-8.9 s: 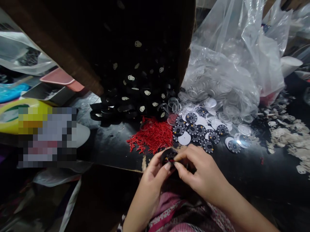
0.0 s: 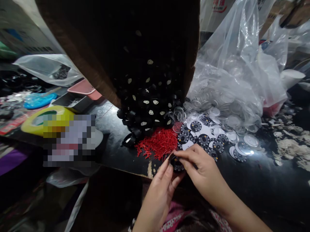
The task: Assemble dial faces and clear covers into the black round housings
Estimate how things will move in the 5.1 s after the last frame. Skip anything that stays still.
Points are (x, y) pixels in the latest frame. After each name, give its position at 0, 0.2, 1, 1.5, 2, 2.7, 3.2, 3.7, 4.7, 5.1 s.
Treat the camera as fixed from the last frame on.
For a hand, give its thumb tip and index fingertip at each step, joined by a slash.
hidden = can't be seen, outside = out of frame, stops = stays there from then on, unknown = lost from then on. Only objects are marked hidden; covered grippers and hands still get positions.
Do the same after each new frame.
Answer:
black round housing: (176, 162) (178, 165) (178, 168) (151, 173) (160, 164) (176, 160) (178, 163) (178, 166) (187, 164) (191, 163)
black printed dial face: (178, 164) (180, 166) (179, 168) (152, 173) (160, 164) (176, 160) (180, 164) (182, 167) (189, 164) (191, 164)
red gauge needle: hidden hidden hidden hidden (170, 162) (178, 164) hidden hidden (191, 164) (191, 164)
left hand: (169, 163)/(173, 155) (174, 166)/(175, 156) (180, 168)/(180, 159) (157, 178)/(154, 166) (159, 166)/(162, 161) (173, 162)/(170, 151) (180, 166)/(179, 158) (177, 172)/(179, 159) (184, 165)/(182, 156) (184, 160)/(188, 155)
right hand: (185, 158)/(177, 155) (185, 161)/(183, 161) (185, 165)/(182, 160) (175, 162)/(170, 162) (173, 164)/(171, 165) (184, 165)/(181, 169) (186, 167)/(187, 174) (187, 172)/(188, 183) (199, 156)/(197, 159) (220, 131)/(214, 125)

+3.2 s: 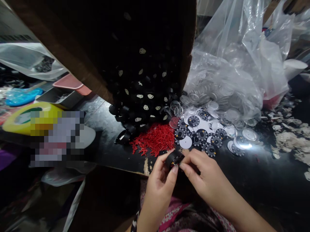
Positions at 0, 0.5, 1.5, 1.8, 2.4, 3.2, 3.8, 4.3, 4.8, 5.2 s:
black round housing: (174, 160) (174, 164) (184, 160) (188, 159) (188, 163) hidden hidden hidden hidden hidden
black round housing: (123, 137) (123, 137) (123, 137) (123, 137) (123, 137) (123, 137) (162, 170) (162, 164) (172, 155) (174, 157)
black printed dial face: (176, 160) (179, 164) (185, 160) (188, 160) (188, 163) hidden hidden hidden hidden hidden
black printed dial face: hidden hidden hidden hidden hidden hidden hidden (184, 132) (171, 155) (174, 157)
clear round cover: hidden hidden hidden (217, 123) (189, 162) hidden hidden hidden hidden hidden
left hand: (176, 163)/(175, 155) (173, 170)/(176, 156) (181, 161)/(178, 152) (181, 156)/(185, 151) (189, 163)/(188, 150) (113, 173)/(107, 157) (165, 180)/(158, 156) (153, 162)/(161, 154) (164, 155)/(168, 148) (170, 161)/(171, 150)
right hand: (183, 164)/(184, 171) (184, 169)/(185, 180) (196, 152)/(194, 155) (218, 125)/(212, 119) (193, 153)/(186, 154) (161, 166)/(167, 177) (167, 160)/(166, 164) (183, 135)/(181, 128) (178, 150)/(175, 149) (178, 153)/(181, 154)

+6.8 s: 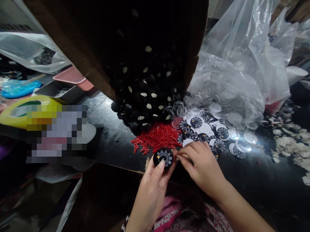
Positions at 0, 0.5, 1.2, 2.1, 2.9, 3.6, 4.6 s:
black round housing: (163, 159) (168, 161) (175, 165) (179, 161) (186, 164) (194, 170) (187, 172)
black printed dial face: (164, 158) (171, 161) (181, 166) hidden (189, 165) (196, 172) hidden
red gauge needle: (176, 157) (175, 159) hidden hidden (189, 166) (195, 172) hidden
clear round cover: hidden hidden hidden hidden (236, 132) (196, 170) hidden
right hand: (179, 155)/(179, 157) (181, 158)/(180, 162) (186, 169)/(188, 177) (193, 160)/(192, 163) (241, 134)/(239, 129) (199, 151)/(198, 163) (193, 155)/(194, 165)

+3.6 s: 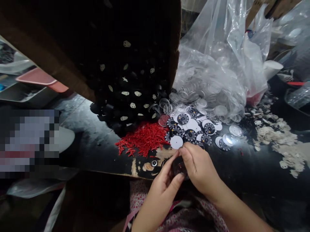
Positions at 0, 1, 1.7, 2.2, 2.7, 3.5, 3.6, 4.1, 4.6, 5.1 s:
black round housing: hidden hidden (121, 129) (104, 130) (156, 169) (162, 155) (163, 153) (170, 158) (164, 170) (162, 162)
black printed dial face: hidden hidden hidden hidden hidden (172, 161) (173, 157) (172, 159) (168, 162) (163, 164)
left hand: (181, 170)/(179, 152) (177, 171)/(176, 157) (102, 175)/(101, 162) (120, 137)/(105, 124) (155, 168)/(154, 160) (154, 152)/(163, 145) (158, 154)/(163, 146) (167, 163)/(166, 150) (166, 172)/(167, 160) (165, 168)/(163, 154)
right hand: (182, 148)/(182, 160) (174, 153)/(178, 162) (164, 162)/(164, 170) (162, 165)/(160, 168) (170, 154)/(170, 147) (176, 154)/(175, 154) (177, 152)/(177, 155) (175, 153)/(180, 157) (173, 167)/(172, 164) (167, 164)/(164, 167)

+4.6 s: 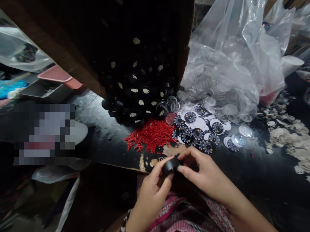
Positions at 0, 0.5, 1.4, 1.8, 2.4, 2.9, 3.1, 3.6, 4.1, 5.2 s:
black round housing: (171, 166) (169, 159) (137, 161) (138, 159) (156, 158) (170, 152) (169, 153) (169, 163) (173, 157) (175, 151)
black printed dial face: (175, 159) (170, 161) (137, 161) (139, 159) (156, 158) (171, 152) (172, 153) hidden hidden (175, 151)
left hand: (173, 169)/(174, 157) (172, 164)/(170, 151) (138, 160)/(139, 153) (138, 159)/(140, 153) (155, 158)/(156, 148) (172, 157)/(171, 146) (173, 160)/(171, 151) (171, 168)/(170, 155) (171, 162)/(171, 151) (168, 150)/(176, 145)
right hand: (181, 164)/(180, 161) (174, 161)/(172, 164) (162, 149)/(163, 151) (159, 150)/(160, 150) (173, 155)/(173, 157) (178, 155)/(176, 159) (179, 157)/(177, 162) (178, 165)/(179, 175) (179, 158)/(177, 161) (191, 153)/(186, 147)

